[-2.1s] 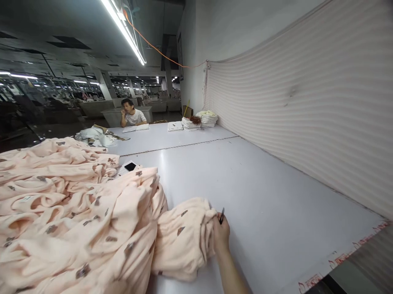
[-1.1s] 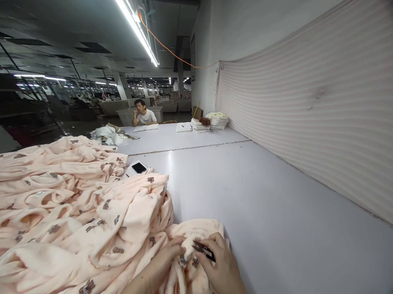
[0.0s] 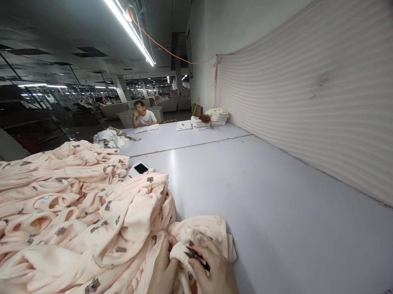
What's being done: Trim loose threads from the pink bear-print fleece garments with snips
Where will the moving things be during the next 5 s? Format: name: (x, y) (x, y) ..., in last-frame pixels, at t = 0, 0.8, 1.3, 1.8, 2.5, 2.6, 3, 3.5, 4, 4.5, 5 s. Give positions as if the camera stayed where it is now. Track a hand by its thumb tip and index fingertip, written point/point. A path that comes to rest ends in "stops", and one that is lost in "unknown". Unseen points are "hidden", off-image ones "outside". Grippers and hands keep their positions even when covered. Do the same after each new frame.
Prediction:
black thread snips: (198, 257) (191, 271) (188, 279) (191, 279) (206, 271) (228, 255) (224, 266) (214, 253) (205, 267) (213, 262) (215, 260)
pink bear-print fleece garment: (193, 247) (192, 254) (192, 258) (192, 256) (190, 254) (192, 255) (197, 253) (197, 250) (196, 253) stops

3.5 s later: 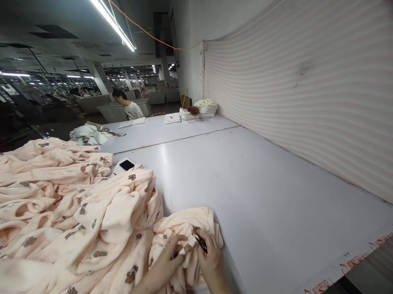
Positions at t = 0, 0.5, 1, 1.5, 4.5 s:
black thread snips: (201, 242) (192, 257) (200, 250) (201, 249) (193, 218)
pink bear-print fleece garment: (184, 241) (182, 245) (183, 245) (183, 246) (176, 218)
left hand: (183, 256)/(189, 250) (178, 259)/(181, 253) (179, 259)/(182, 253) (179, 261)/(182, 257) (189, 222)/(190, 221)
right hand: (201, 245)/(197, 238) (191, 257)/(188, 249) (193, 251)/(193, 245) (195, 247)/(193, 244) (186, 217)/(185, 219)

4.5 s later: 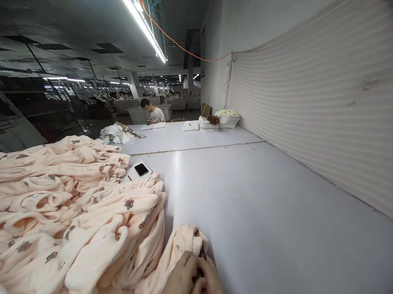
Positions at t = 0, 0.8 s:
pink bear-print fleece garment: (182, 255) (180, 263)
left hand: (197, 270)/(198, 266) (185, 263)/(188, 257)

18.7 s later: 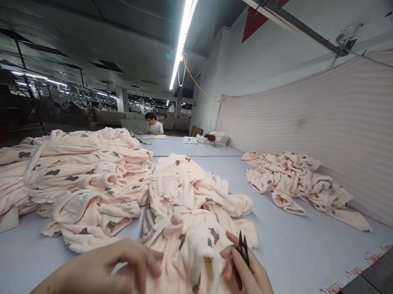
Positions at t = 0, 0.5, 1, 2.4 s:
pink bear-print fleece garment: hidden (206, 256) (207, 259) (206, 276)
left hand: outside/(153, 292) (201, 260)/(203, 266) (199, 263)/(203, 249) (191, 242)/(195, 241)

